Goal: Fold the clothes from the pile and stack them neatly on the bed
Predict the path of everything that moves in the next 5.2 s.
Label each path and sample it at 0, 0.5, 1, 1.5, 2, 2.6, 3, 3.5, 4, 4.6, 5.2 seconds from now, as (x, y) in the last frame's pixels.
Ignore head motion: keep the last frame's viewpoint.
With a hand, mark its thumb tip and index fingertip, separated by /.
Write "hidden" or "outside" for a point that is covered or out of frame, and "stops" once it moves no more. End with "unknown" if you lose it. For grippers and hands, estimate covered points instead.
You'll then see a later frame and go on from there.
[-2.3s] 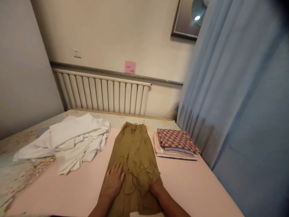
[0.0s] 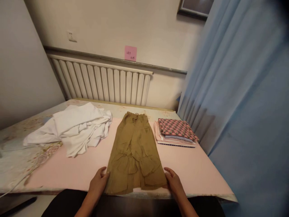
olive green drawstring garment: (135, 153) (136, 152) (137, 163) (138, 159) (136, 146) stops
left hand: (107, 171)/(107, 168) (107, 177)/(116, 168) (104, 194)/(114, 187) (109, 182)/(114, 177) (117, 149)/(115, 151) (136, 160)/(137, 152) (126, 157)/(124, 149) (124, 157)/(123, 149) unknown
right hand: (166, 172)/(163, 169) (164, 176)/(157, 170) (171, 185)/(168, 182) (172, 172)/(168, 168) (156, 147)/(156, 146) (139, 161)/(137, 153) (146, 159)/(147, 150) (138, 159)/(139, 150) (145, 156)/(145, 148) (148, 155)/(148, 148) (148, 155)/(148, 148)

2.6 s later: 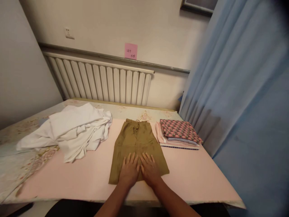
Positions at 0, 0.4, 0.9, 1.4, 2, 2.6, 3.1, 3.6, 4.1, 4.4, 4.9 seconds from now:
left hand: (139, 165)/(139, 156) (127, 162)/(126, 153) (126, 162)/(124, 153) unknown
right hand: (142, 166)/(140, 157) (149, 163)/(149, 154) (141, 164)/(141, 154) (147, 160)/(147, 152) (150, 159)/(150, 151) stops

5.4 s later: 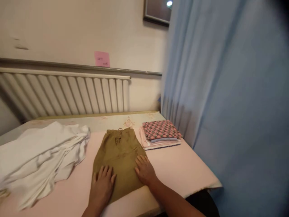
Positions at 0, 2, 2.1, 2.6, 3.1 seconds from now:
right hand: (135, 168)/(135, 160) (137, 174)/(138, 163) (138, 174)/(139, 163) (136, 175)/(137, 166) (126, 183)/(126, 168)

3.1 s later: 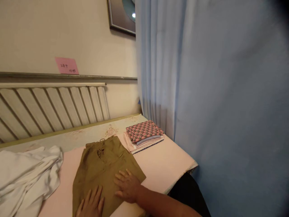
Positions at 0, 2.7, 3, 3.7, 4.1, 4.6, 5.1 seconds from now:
olive green drawstring garment: (105, 172) (115, 213) (112, 208) (114, 188) stops
right hand: (115, 196)/(114, 180) (164, 205)/(156, 201) (149, 179)/(147, 180) (131, 156)/(129, 154) (118, 189)/(114, 179) (140, 184)/(136, 175) (148, 187)/(137, 184)

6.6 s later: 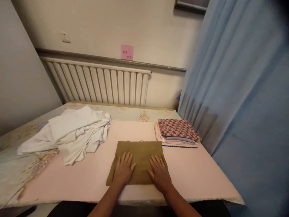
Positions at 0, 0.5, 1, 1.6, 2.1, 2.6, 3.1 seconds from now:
left hand: (134, 164)/(132, 154) (126, 161)/(125, 153) (123, 165)/(123, 156) (122, 166)/(122, 157) (115, 161)/(115, 162) (118, 165)/(118, 170) (119, 175)/(119, 171)
right hand: (150, 170)/(149, 159) (150, 170)/(150, 160) (151, 169)/(150, 160) (151, 169)/(150, 161) (152, 169)/(150, 161) (153, 169)/(150, 161) (168, 160)/(168, 158)

